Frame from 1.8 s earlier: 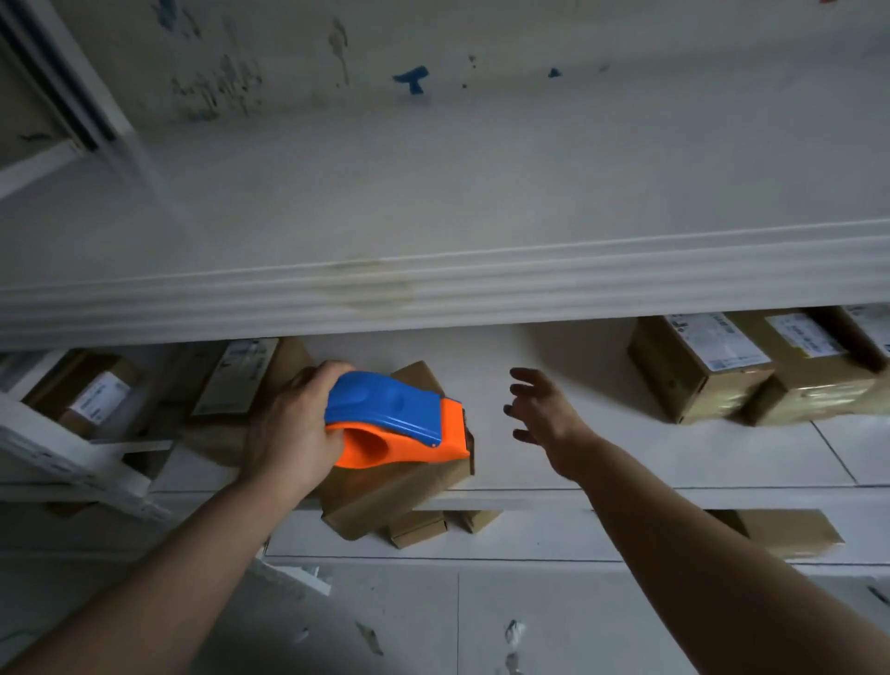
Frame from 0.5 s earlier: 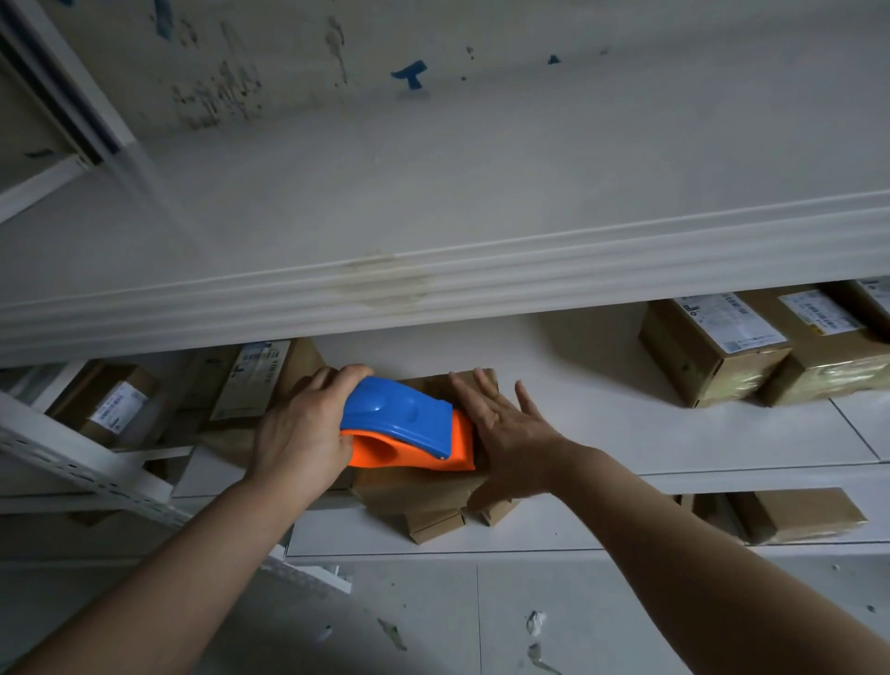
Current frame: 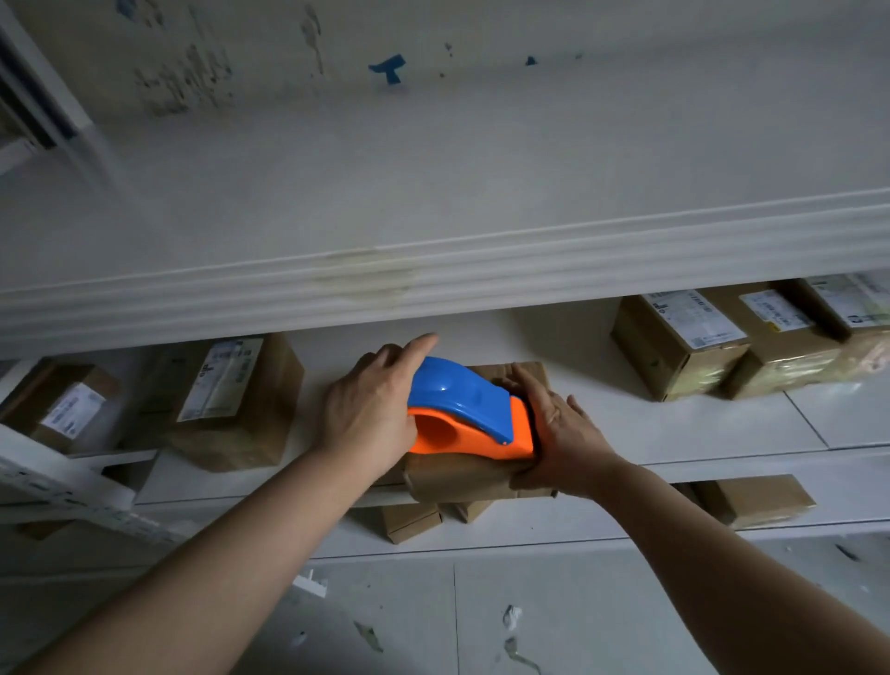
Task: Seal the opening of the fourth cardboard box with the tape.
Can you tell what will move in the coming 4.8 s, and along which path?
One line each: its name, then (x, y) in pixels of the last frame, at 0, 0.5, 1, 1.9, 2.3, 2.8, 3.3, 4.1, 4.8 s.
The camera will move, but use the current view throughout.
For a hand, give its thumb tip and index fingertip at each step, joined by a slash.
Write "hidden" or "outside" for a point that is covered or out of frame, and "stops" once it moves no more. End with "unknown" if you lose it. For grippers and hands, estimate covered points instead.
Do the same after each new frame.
blue and orange tape dispenser: (463, 411) (361, 409) (345, 426) (341, 443) (383, 434) (320, 458) (420, 418) (424, 450) (406, 432)
large cardboard box with white label: (477, 452) (478, 429) (475, 432) (548, 425) (554, 426) (576, 430) (571, 432) (586, 427) (602, 429)
left hand: (408, 399)/(426, 319) (299, 414)/(319, 336) (279, 431)/(303, 369) (273, 454)/(312, 389) (343, 411)/(392, 369) (299, 421)/(325, 400) (377, 441)/(423, 388) (532, 469)/(478, 436) (502, 444)/(512, 483)
right hand: (511, 482)/(516, 365) (517, 476)/(514, 367) (511, 490)/(506, 369) (467, 474)/(464, 380) (472, 470)/(463, 383) (483, 469)/(480, 384) (489, 478)/(488, 384) (512, 475)/(504, 381) (530, 478)/(515, 383)

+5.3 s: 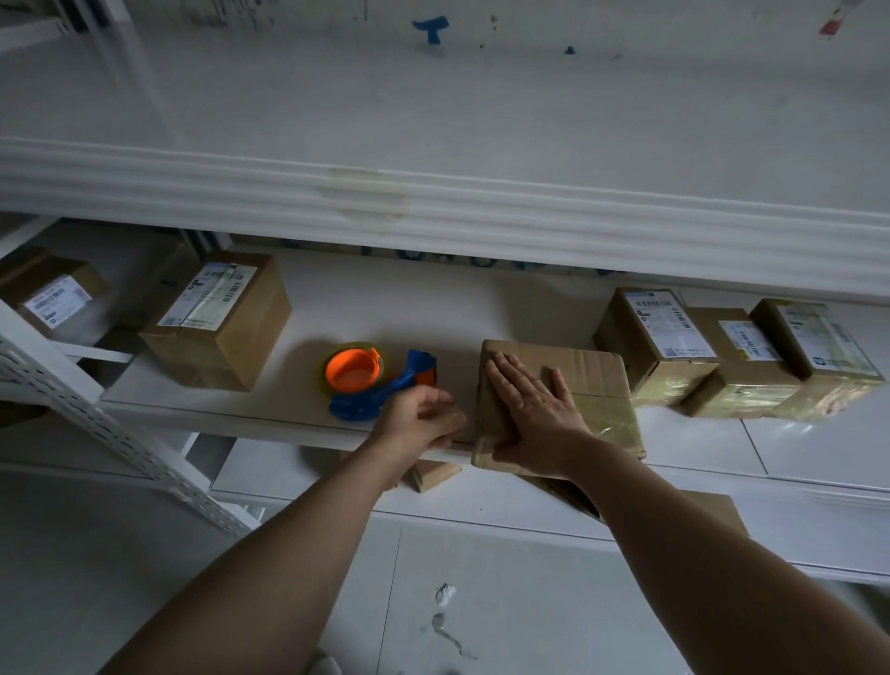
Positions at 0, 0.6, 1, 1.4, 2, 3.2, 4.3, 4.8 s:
blue and orange tape dispenser: (378, 385) (378, 385) (378, 385) (378, 385) (378, 385) (378, 385) (378, 385) (399, 378)
large cardboard box with white label: (559, 409) (560, 410) (555, 407) (555, 405) (548, 410) (552, 411) (535, 389) (578, 337)
left hand: (462, 416)/(456, 399) (411, 417)/(434, 389) (429, 398)/(452, 378) (418, 363)/(430, 397) (432, 382)/(428, 385) (508, 396)/(490, 424) (490, 350)/(466, 345) (405, 369)/(418, 362)
right hand: (487, 447)/(488, 355) (469, 370)/(459, 341) (450, 384)/(446, 380) (436, 372)/(438, 381) (524, 370)/(511, 340) (572, 392)/(636, 381) (549, 411)/(581, 348) (521, 369)/(505, 313)

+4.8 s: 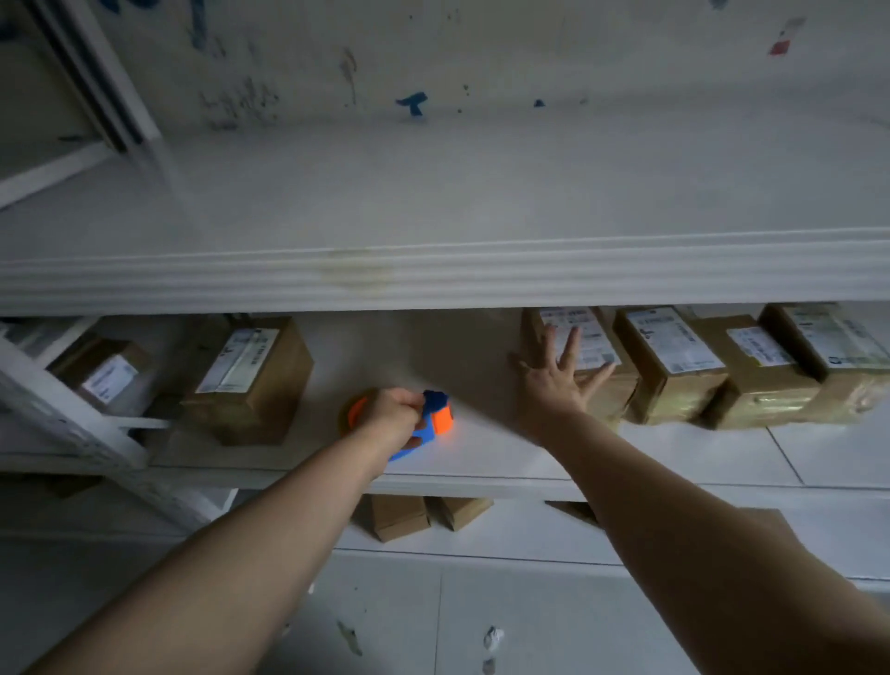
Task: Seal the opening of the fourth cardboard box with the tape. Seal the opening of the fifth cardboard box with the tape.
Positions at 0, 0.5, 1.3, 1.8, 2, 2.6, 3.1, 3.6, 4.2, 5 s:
blue and orange tape dispenser: (412, 420) (392, 418) (457, 405) (457, 405) (457, 405) (457, 405) (457, 405) (457, 405) (457, 405) (475, 408)
cardboard box with barcode label and small hole: (249, 379) (249, 379) (285, 382) (306, 405) (290, 391) (325, 399) (317, 396) (323, 394) (320, 392) (320, 384)
left hand: (417, 411)/(429, 402) (278, 418)/(295, 410) (277, 417)/(252, 360) (269, 435)/(247, 362) (250, 382)/(240, 357) (265, 379)/(283, 415) (285, 377)/(293, 394) (267, 366)/(270, 362) (261, 356)/(265, 339) (465, 430)/(462, 395)
right hand: (527, 399)/(506, 347) (364, 445)/(356, 413) (385, 409)/(381, 374) (357, 432)/(348, 385) (326, 407)/(357, 372) (332, 372)/(356, 367) (320, 375)/(342, 363) (342, 347)/(352, 333) (378, 354)/(377, 364) (537, 439)/(524, 435)

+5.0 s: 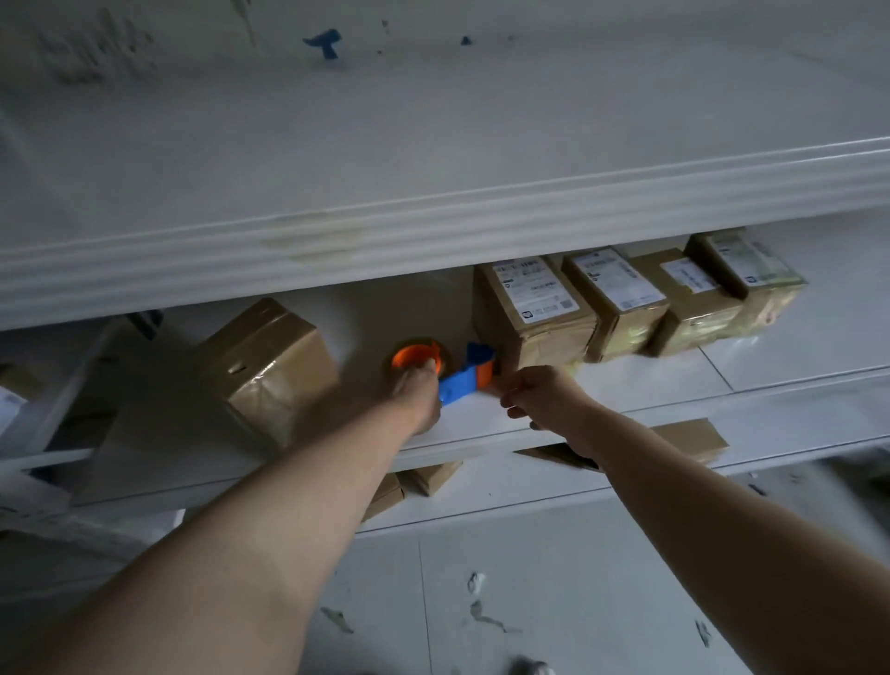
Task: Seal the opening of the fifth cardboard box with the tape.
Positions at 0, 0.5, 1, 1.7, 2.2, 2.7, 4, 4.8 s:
blue and orange tape dispenser: (445, 374) (441, 414) (277, 520) (124, 483) (128, 466) (148, 515) (163, 491) (86, 437)
cardboard box with barcode label and small hole: (270, 370) (270, 370) (270, 370) (270, 392) (257, 399) (227, 400) stops
left hand: (438, 397)/(429, 363) (431, 437)/(417, 414) (273, 537)/(263, 533) (137, 486)/(132, 486) (124, 483)/(113, 480) (111, 564)/(159, 513) (145, 532)/(163, 451) (34, 480)/(61, 404)
right hand: (515, 394)/(500, 393) (519, 430)/(505, 429) (399, 410)/(372, 389) (292, 380)/(260, 346) (280, 385)/(258, 340) (255, 419)/(228, 472) (273, 430)/(239, 459) (320, 351)/(320, 361)

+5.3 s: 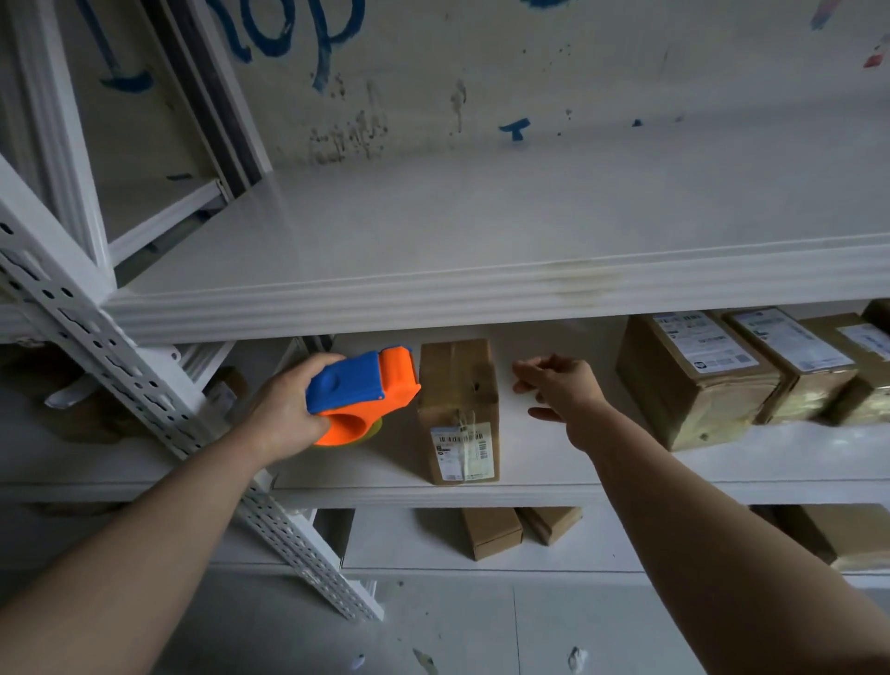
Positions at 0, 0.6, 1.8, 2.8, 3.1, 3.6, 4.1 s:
blue and orange tape dispenser: (359, 395) (366, 395) (453, 390) (575, 432) (511, 413) (384, 413) (406, 429)
cardboard box with barcode label and small hole: (460, 411) (460, 411) (487, 416) (553, 468) (550, 456) (536, 445) (530, 443)
left hand: (320, 424)/(353, 366) (328, 420)/(361, 366) (417, 414)/(440, 359) (521, 434)/(572, 378) (453, 414)/(502, 362) (336, 421)/(374, 370) (364, 430)/(388, 391)
right hand: (515, 361)/(519, 369) (515, 367)/(522, 375) (476, 422)/(509, 328) (582, 486)/(606, 382) (580, 479)/(593, 391) (581, 483)/(588, 393) (569, 484)/(572, 395)

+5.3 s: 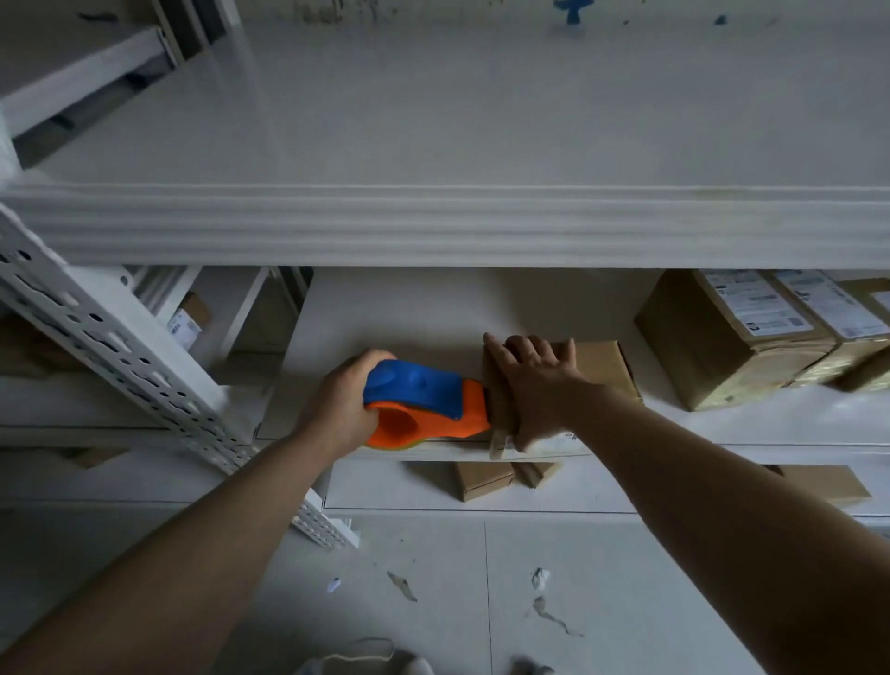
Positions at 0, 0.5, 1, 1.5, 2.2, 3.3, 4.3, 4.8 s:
blue and orange tape dispenser: (423, 404) (565, 370) (534, 356) (502, 370) (551, 353) (398, 373) (432, 387) (436, 397)
cardboard box with barcode label and small hole: (563, 397) (609, 427) (630, 412) (629, 407) (560, 416) (564, 410) (577, 407) (580, 408)
left hand: (367, 410)/(397, 363) (490, 369)/(529, 300) (476, 365)/(506, 289) (448, 378)/(478, 323) (488, 352)/(517, 278) (345, 376)/(374, 323) (384, 381)/(401, 336) (379, 393)/(397, 345)
right hand: (509, 447)/(488, 330) (611, 463)/(650, 318) (628, 437)/(655, 298) (620, 443)/(630, 305) (592, 445)/(617, 315) (606, 449)/(620, 352) (509, 470)/(512, 365) (504, 447)/(501, 324)

